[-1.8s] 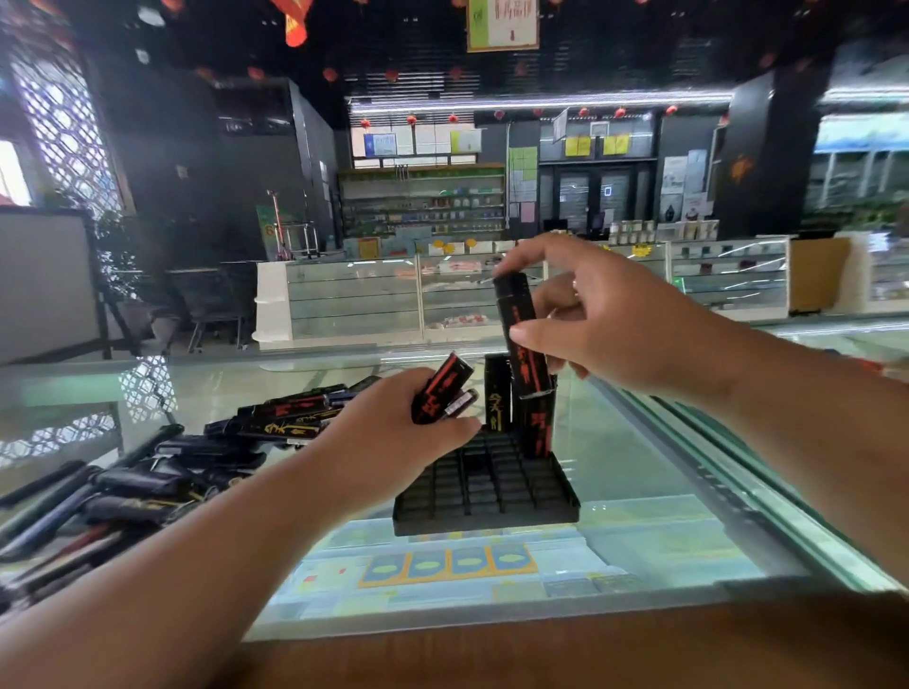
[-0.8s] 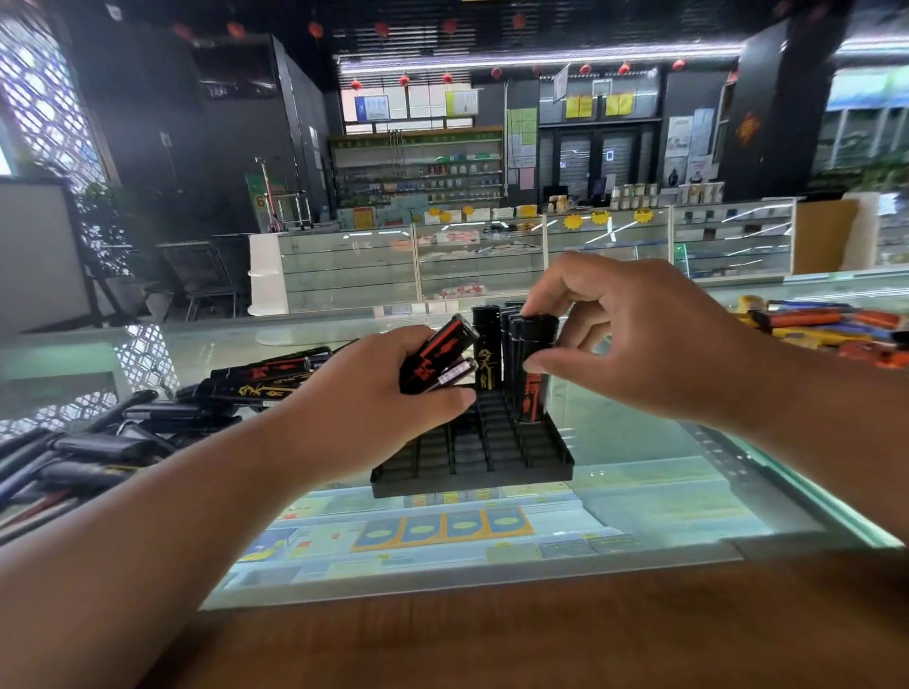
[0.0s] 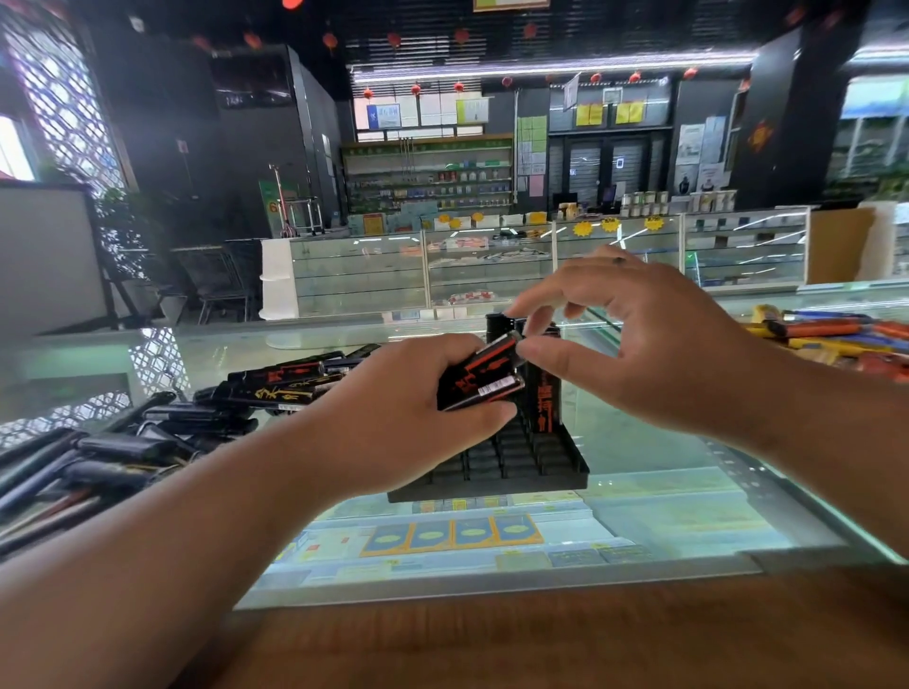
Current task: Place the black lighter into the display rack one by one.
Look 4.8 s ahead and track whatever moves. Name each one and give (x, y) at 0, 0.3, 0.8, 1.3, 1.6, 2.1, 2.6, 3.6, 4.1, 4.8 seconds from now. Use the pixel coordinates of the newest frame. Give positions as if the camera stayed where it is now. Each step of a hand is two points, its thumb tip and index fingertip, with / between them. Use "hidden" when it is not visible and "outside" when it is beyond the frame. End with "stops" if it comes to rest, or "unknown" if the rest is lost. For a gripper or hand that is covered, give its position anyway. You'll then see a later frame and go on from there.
black lighter with red lettering: (479, 368) (489, 360) (527, 324) (545, 372) (553, 359) (559, 357) (550, 386) (551, 398) stops
black lighter with red lettering: (483, 393) (484, 391) (464, 369) (473, 359) (463, 345) (463, 366) (463, 377) (478, 372) (514, 332) (534, 354)
left hand: (516, 404)/(493, 407) (518, 403)/(501, 405) (515, 375)/(506, 373) (522, 362)/(496, 377) (507, 347)/(498, 376) (497, 366)/(476, 399) (490, 380)/(467, 413) (519, 386)/(517, 404) (496, 353)/(497, 370) (508, 353)/(505, 369)
right hand: (518, 346)/(498, 323) (512, 362)/(509, 342) (568, 321)/(564, 305) (535, 392)/(547, 386) (545, 387)/(546, 363) (538, 367)/(528, 305) (534, 389)/(533, 342) (514, 375)/(516, 367) (560, 338)/(565, 319) (538, 380)/(484, 299)

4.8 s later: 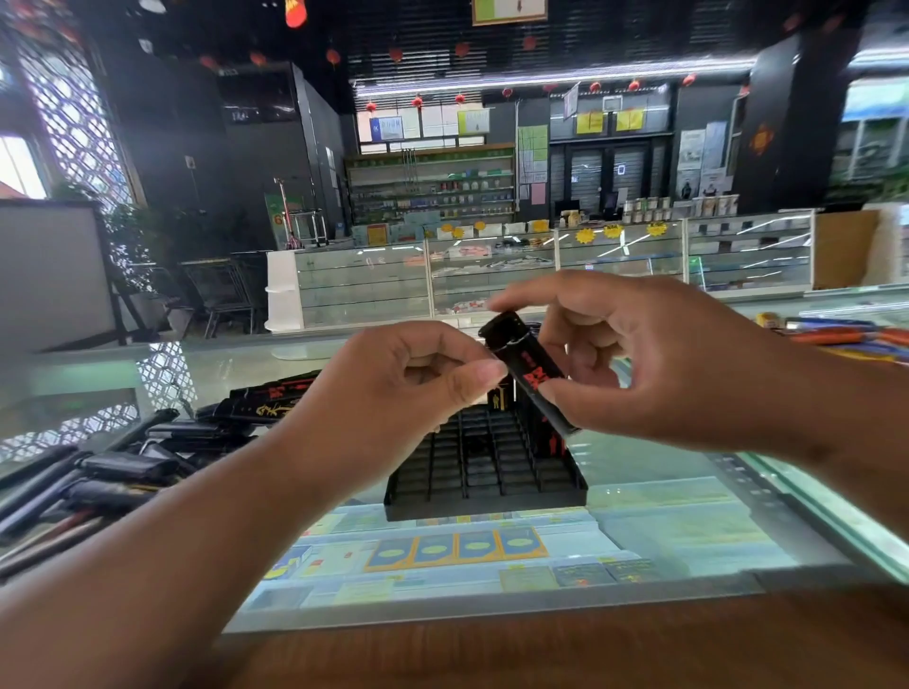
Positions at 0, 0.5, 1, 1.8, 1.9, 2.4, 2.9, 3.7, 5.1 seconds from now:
black lighter with red lettering: (531, 372) (552, 380) (549, 405) (561, 409) (562, 411) (556, 415) (566, 417) (582, 420) (582, 420)
left hand: (505, 372)/(503, 386) (519, 415)/(509, 421) (507, 433)/(504, 441) (506, 436)/(503, 447) (505, 435)/(502, 446) (498, 429)/(496, 438) (410, 404)/(420, 384) (323, 444)/(330, 369) (377, 349)/(368, 347)
right hand: (536, 398)/(481, 318) (549, 391)/(533, 360) (541, 412)/(495, 376) (558, 399)/(517, 367) (556, 398)/(517, 367) (561, 412)/(498, 362) (500, 417)/(496, 356) (349, 475)/(357, 446) (371, 471)/(390, 463)

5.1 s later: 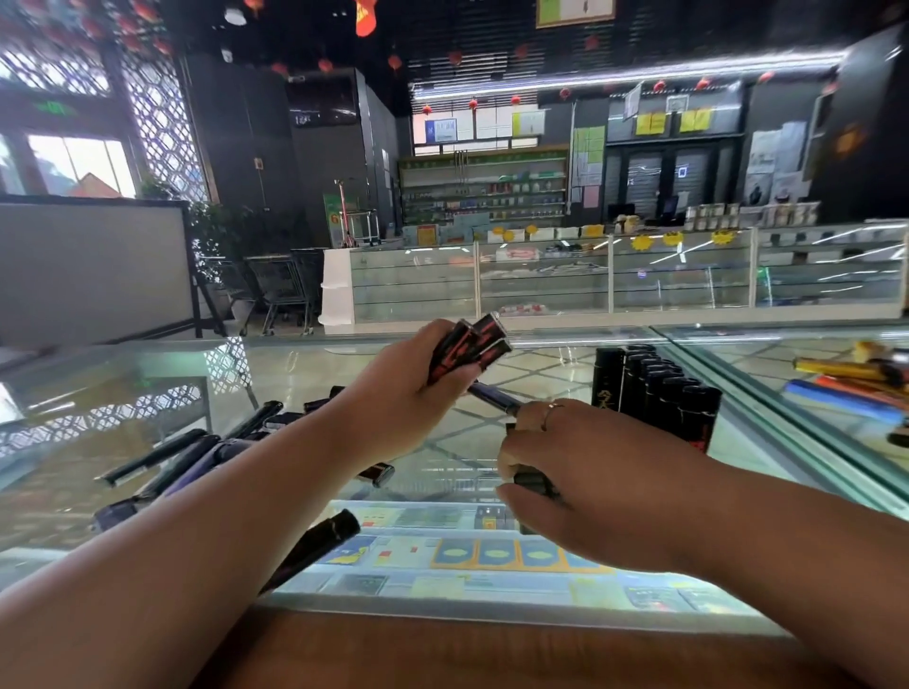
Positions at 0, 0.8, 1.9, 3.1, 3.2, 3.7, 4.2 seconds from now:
black lighter with red lettering: (473, 342) (541, 363) (592, 361) (678, 315) (691, 315) (777, 382) (759, 404)
black lighter with orange-red lettering: (486, 357) (548, 385) (534, 393) (566, 420) (579, 428) (599, 457) (603, 468)
black lighter with red lettering: (450, 349) (496, 366) (484, 342) (529, 369) (538, 376) (562, 392) (567, 402)
left hand: (480, 365)/(471, 362) (534, 390)/(537, 394) (530, 350)/(529, 362) (566, 378)/(520, 415) (576, 386)/(527, 417) (597, 408)/(574, 440) (606, 420)/(583, 453)
right hand: (488, 483)/(498, 476) (553, 350)/(559, 344) (573, 339)/(542, 301) (638, 276)/(629, 252) (661, 265)/(641, 249) (755, 342)/(719, 303) (755, 383)/(722, 376)

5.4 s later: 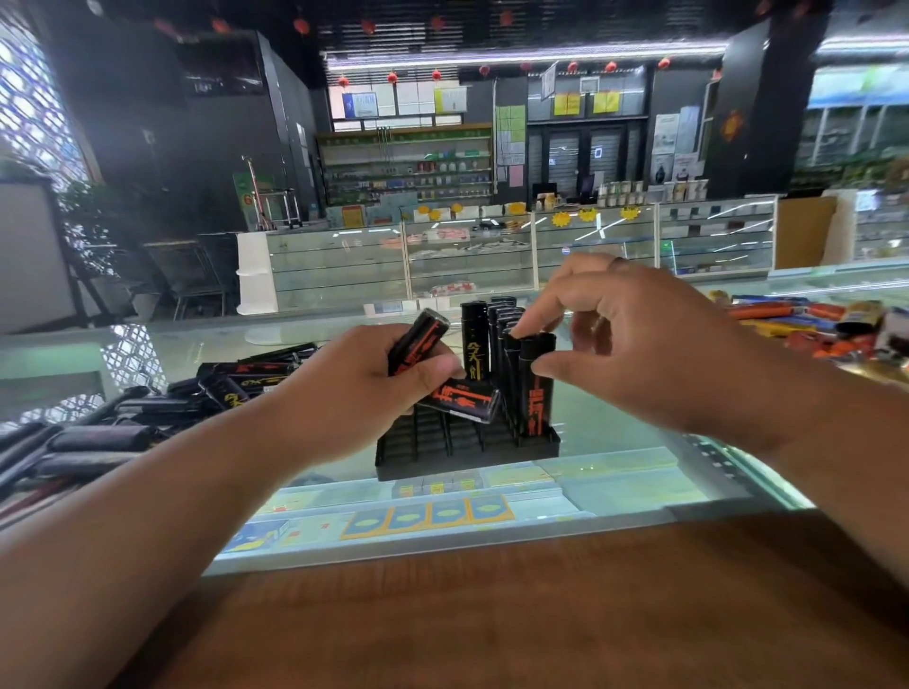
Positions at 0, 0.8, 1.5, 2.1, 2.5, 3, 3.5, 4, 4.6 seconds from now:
black lighter with orange-red lettering: (459, 399) (507, 308) (499, 309) (513, 328) (536, 311) (548, 320) (545, 359) (539, 394) (546, 397)
black lighter with red lettering: (418, 342) (401, 296) (385, 284) (390, 287) (428, 347) (436, 363) (434, 364) (432, 359) (453, 372)
left hand: (455, 357)/(445, 386) (447, 297)/(468, 297) (455, 301)/(463, 278) (467, 317)/(457, 303) (476, 355)/(461, 391) (478, 374)/(462, 412) (477, 375)/(464, 407) (475, 375)/(463, 402) (505, 397)/(464, 439)
right hand: (522, 366)/(508, 342) (523, 321)/(521, 297) (525, 290)/(521, 306) (515, 356)/(503, 300) (535, 340)/(488, 255) (537, 338)/(500, 213) (526, 359)/(525, 305) (517, 384)/(522, 349) (461, 366)/(461, 350)

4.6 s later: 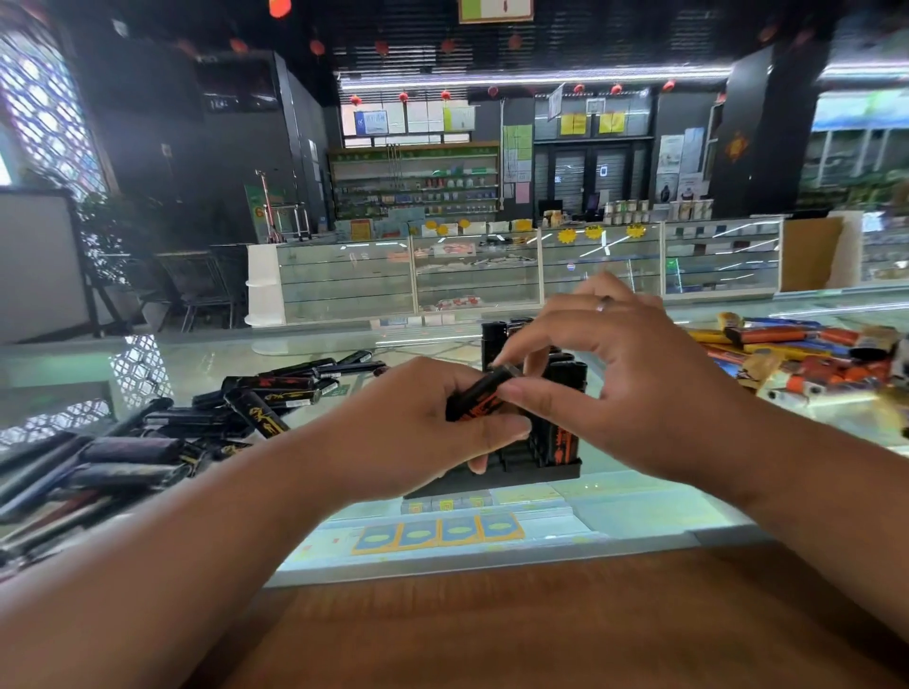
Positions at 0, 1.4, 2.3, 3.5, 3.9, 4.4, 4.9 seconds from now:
black lighter with red lettering: (480, 393) (489, 325) (456, 285) (467, 355) (467, 361) stops
left hand: (529, 418)/(489, 459) (481, 345)/(496, 346) (462, 419)/(461, 413) (461, 429)/(451, 413) (462, 429)/(453, 410) (414, 351)/(413, 333) (211, 480)/(229, 426)
right hand: (492, 388)/(489, 372) (504, 327)/(493, 317) (437, 285)/(441, 273) (455, 354)/(449, 342) (449, 359)/(441, 348) (431, 310)/(430, 273) (302, 460)/(297, 385)

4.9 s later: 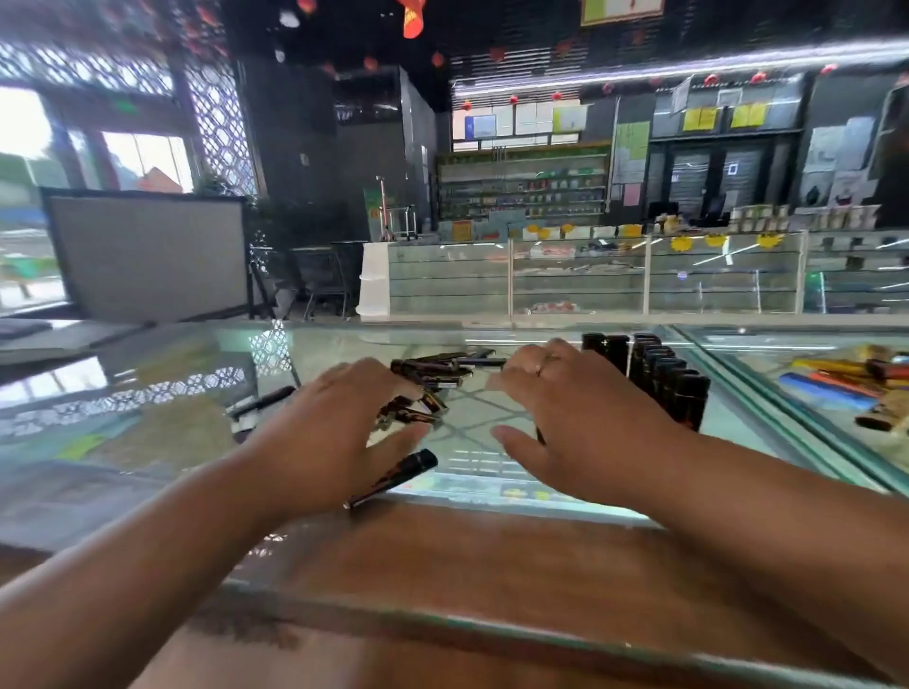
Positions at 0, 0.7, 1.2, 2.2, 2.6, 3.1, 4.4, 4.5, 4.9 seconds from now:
black lighter with gold lettering: hidden hidden hidden (417, 348) (498, 315) (595, 302) (621, 367) stops
bunch of black lighters: hidden hidden hidden (411, 406) (492, 387) (580, 365) (570, 397) stops
left hand: (431, 425)/(425, 393) (335, 468)/(329, 417) (345, 442)/(345, 421) (416, 377)/(397, 385) (507, 346)/(491, 356) (597, 331)/(584, 334) (583, 364)/(574, 387) (584, 366)/(575, 388) (580, 359)/(571, 390)
right hand: (485, 422)/(476, 370) (389, 448)/(379, 402) (405, 445)/(398, 410) (434, 377)/(446, 326) (506, 271)/(500, 273) (603, 263)/(609, 272) (615, 349)/(605, 334) (616, 350)/(604, 335) (617, 353)/(608, 343)

